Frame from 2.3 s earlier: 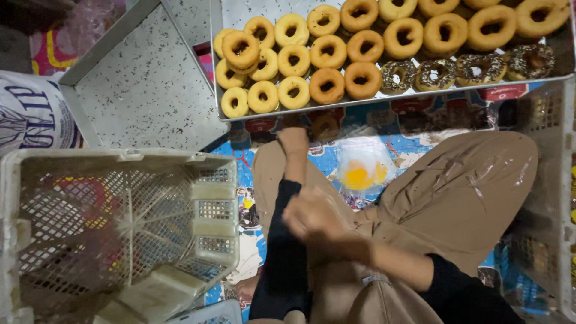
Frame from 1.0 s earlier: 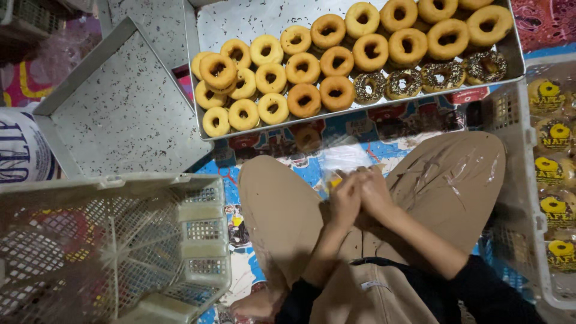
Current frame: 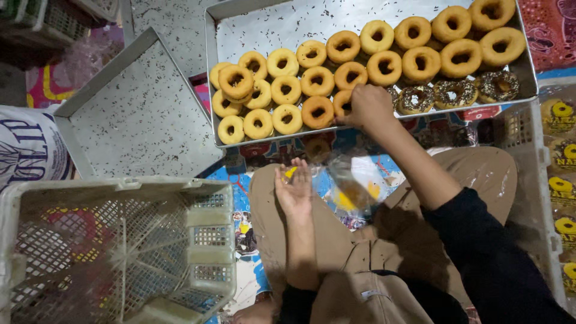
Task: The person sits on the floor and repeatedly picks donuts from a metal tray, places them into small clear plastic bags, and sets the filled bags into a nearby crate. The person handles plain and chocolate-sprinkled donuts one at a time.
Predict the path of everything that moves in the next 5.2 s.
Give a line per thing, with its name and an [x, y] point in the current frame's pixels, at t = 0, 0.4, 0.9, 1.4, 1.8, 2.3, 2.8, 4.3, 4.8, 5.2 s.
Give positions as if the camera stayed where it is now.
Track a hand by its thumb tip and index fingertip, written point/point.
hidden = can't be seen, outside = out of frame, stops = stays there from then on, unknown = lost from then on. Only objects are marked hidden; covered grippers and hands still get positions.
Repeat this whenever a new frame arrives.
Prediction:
golden-brown donut with chocolate sprinkles: [347, 103] [345, 186] [304, 176] [367, 251] [369, 193] [316, 238] [289, 219] [394, 178] [399, 188] outside
clear plastic bag with yellow logo: [292, 173] [305, 171] [296, 174] [368, 255] [369, 196] [317, 242] [290, 219] [395, 180] [401, 188] outside
bagged donut bundle: [317, 148] [317, 148] [317, 148] [317, 148] [317, 148] [317, 148] [317, 148] [391, 171] [405, 187] outside
left hand: [275, 171]/[282, 168] [290, 169]/[297, 159] [305, 181]/[315, 155] [332, 196]/[340, 189] [370, 227]/[368, 223] [290, 210]/[287, 207] [277, 221]/[276, 226] [358, 149]/[392, 157] [376, 176]/[398, 169] [343, 174]/[373, 167]
right hand: [338, 118]/[364, 96] [345, 205]/[354, 169] [335, 187]/[336, 176] [363, 231]/[358, 219] [376, 230]/[371, 217] [372, 204]/[369, 171] [316, 229]/[317, 219] [411, 178]/[417, 157] [403, 200]/[418, 164] [572, 120]/outside

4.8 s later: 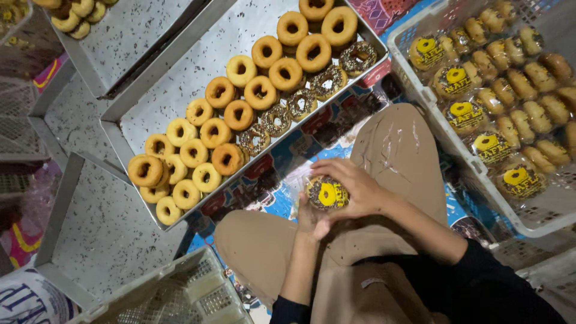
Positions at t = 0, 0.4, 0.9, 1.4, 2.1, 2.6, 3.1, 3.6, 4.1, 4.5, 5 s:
golden-brown donut with chocolate sprinkles: [327, 193] [465, 34] [451, 26] [453, 42] stops
dark golden donut with chocolate sprinkles: [228, 158] [228, 158] [228, 158] [228, 158] [228, 158] [228, 158] [228, 158] [228, 158] [223, 168] [229, 173] [260, 219]
clear plastic bag with yellow logo: [328, 193] [468, 30] [451, 22] [454, 38] stops
clear plastic bag with yellow logo: hidden hidden hidden hidden hidden [307, 205] [313, 215] [291, 215] [258, 225] [246, 220] [251, 221]
bagged donut bundle: [320, 199] [448, 44] hidden hidden hidden hidden hidden hidden hidden hidden hidden
left hand: [302, 195]/[324, 173] [269, 213]/[299, 186] [255, 235]/[273, 220] [268, 222]/[283, 210] [276, 218]/[286, 208] [299, 193]/[282, 195] [298, 191]/[305, 189] [268, 225]/[262, 201] [243, 232]/[247, 225] [226, 232]/[232, 218] [239, 227]/[238, 210]
right hand: [324, 211]/[318, 174] [425, 62]/[469, 29] [438, 37]/[459, 6] [315, 172]/[314, 166] [303, 191]/[294, 181] [300, 194]/[301, 193] [312, 209]/[305, 206] [300, 216]/[286, 200] [217, 182]/[235, 159] [229, 191]/[227, 157] [270, 235]/[264, 212]

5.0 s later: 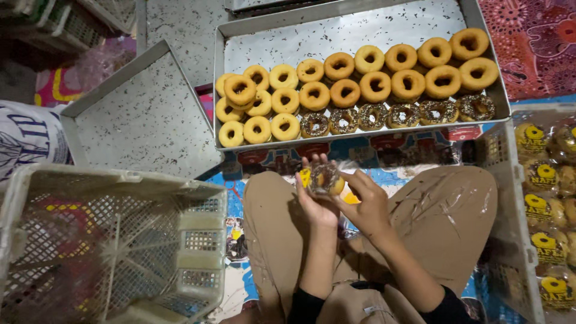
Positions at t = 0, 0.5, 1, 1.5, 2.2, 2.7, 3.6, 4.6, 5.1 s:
dark golden donut with chocolate sprinkles: [326, 180] [307, 186] [326, 198] [350, 215] [300, 213] [303, 197] hidden hidden hidden
golden donut with chocolate sprinkles: [239, 89] [239, 89] [239, 89] [239, 89] [239, 89] [239, 89] [239, 89] [316, 198] [321, 198]
clear plastic bag with yellow logo: [311, 178] [298, 185] [328, 231] [352, 222] [301, 211] [304, 198] hidden hidden hidden
clear plastic bag with yellow logo: hidden hidden hidden hidden hidden [345, 205] [310, 179] [292, 181] [294, 177]
left hand: [298, 177]/[306, 162] [304, 188]/[308, 156] [300, 200]/[307, 188] [352, 234]/[346, 232] [285, 196]/[282, 196] [289, 196]/[284, 204] [315, 192]/[312, 182] [280, 184]/[287, 172] [287, 184]/[289, 160]
right hand: [334, 196]/[342, 174] [332, 207]/[336, 188] [343, 234]/[331, 217] [359, 237]/[355, 223] [318, 211]/[317, 201] [344, 196]/[348, 193] [313, 223]/[309, 194] [323, 212]/[330, 183] [339, 215]/[344, 189]

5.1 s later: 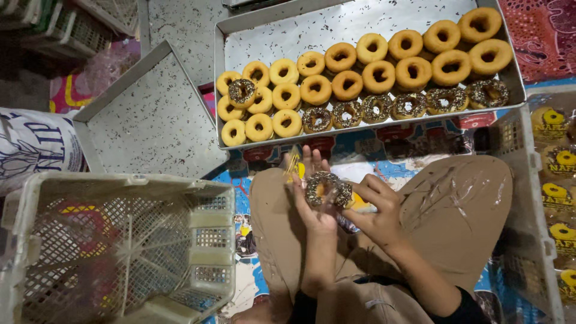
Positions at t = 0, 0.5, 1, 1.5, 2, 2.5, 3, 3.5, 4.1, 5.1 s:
golden donut with chocolate sprinkles: [328, 192] [327, 198] [325, 197] [319, 186] [353, 185] [366, 209] [342, 206] [290, 224] [304, 235] [324, 169]
clear plastic bag with yellow logo: [299, 171] [289, 173] [291, 177] [306, 183] [347, 184] [362, 213] [344, 209] [290, 225] [303, 237] [323, 170]
left hand: [291, 177]/[295, 154] [294, 201]/[299, 157] [289, 205]/[318, 156] [308, 184]/[320, 156] [305, 191]/[306, 171] [358, 224]/[350, 218] [347, 235]/[344, 226] [282, 207]/[286, 206] [287, 202]/[287, 203] [312, 166]/[304, 165]
right hand: [344, 208]/[349, 182] [348, 217]/[347, 193] [348, 214]/[346, 193] [346, 202]/[345, 181] [347, 218]/[346, 210] [374, 229]/[378, 225] [361, 238]/[354, 223] [387, 193]/[379, 172] [337, 215]/[334, 193] [353, 188]/[353, 184]

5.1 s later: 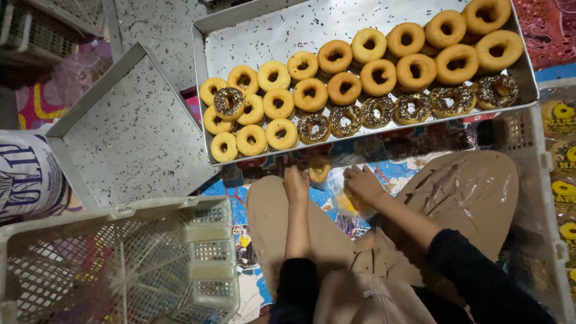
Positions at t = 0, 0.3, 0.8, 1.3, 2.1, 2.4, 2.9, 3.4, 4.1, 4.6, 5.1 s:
chocolate-sprinkled donut: [229, 102] [229, 102] [229, 102] [262, 181] [363, 258] [371, 250] [387, 233] [358, 227] [286, 204] [311, 182] [319, 172]
clear plastic bag with yellow logo: [347, 200] [351, 210] [239, 217] [253, 194] [363, 270] [368, 256] [385, 240] [358, 233] [286, 205] [311, 184] [319, 172]
left hand: [307, 167]/[299, 166] [355, 187]/[361, 189] [230, 214]/[236, 207] [236, 202]/[240, 191] [342, 223]/[335, 221] [368, 268]/[359, 237] [369, 243]/[362, 235] [346, 249]/[344, 246] [274, 216]/[272, 217] [296, 191]/[292, 194] [318, 174]/[306, 163]
right hand: [351, 185]/[350, 181] [359, 207]/[354, 199] [239, 158]/[253, 133] [267, 196]/[282, 121] [356, 229]/[337, 183] [383, 243]/[367, 214] [399, 226]/[389, 212] [372, 251]/[364, 239] [304, 206]/[305, 206] [368, 181]/[374, 176] [346, 190]/[348, 190]

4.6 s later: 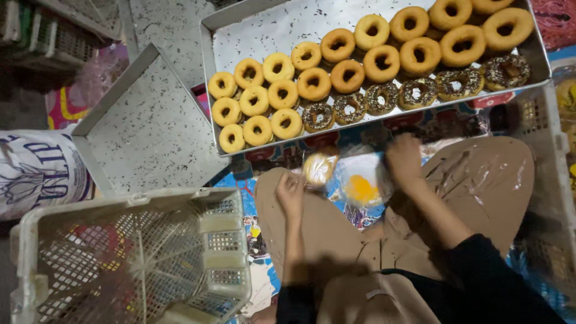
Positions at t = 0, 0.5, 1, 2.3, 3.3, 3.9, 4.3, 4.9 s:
chocolate-sprinkled donut: [317, 168] [323, 157] [322, 155] [322, 155] [322, 155] [322, 155] [322, 155] [325, 165]
pale yellow donut with sprinkles: [286, 123] [286, 123] [286, 123] [318, 188] [344, 226] [303, 191] [344, 198] [363, 194]
clear plastic bag with yellow logo: [317, 170] [323, 157] [322, 156] [322, 156] [322, 156] [322, 156] [322, 156] [325, 166]
clear plastic bag with yellow logo: hidden [353, 188] [323, 173] [309, 189] [347, 226] [303, 193] [339, 198] [363, 196]
left hand: [301, 177]/[298, 180] [323, 160]/[311, 148] [297, 191]/[301, 163] [306, 184]/[300, 166] [338, 244]/[339, 240] [291, 200]/[287, 201] [313, 179]/[305, 172] [321, 179]/[324, 148]
right hand: [375, 168]/[381, 163] [352, 177]/[354, 178] [323, 213]/[314, 175] [338, 203]/[336, 186] [402, 204]/[379, 176] [314, 192]/[315, 195] [340, 201]/[340, 184] [358, 204]/[350, 186]

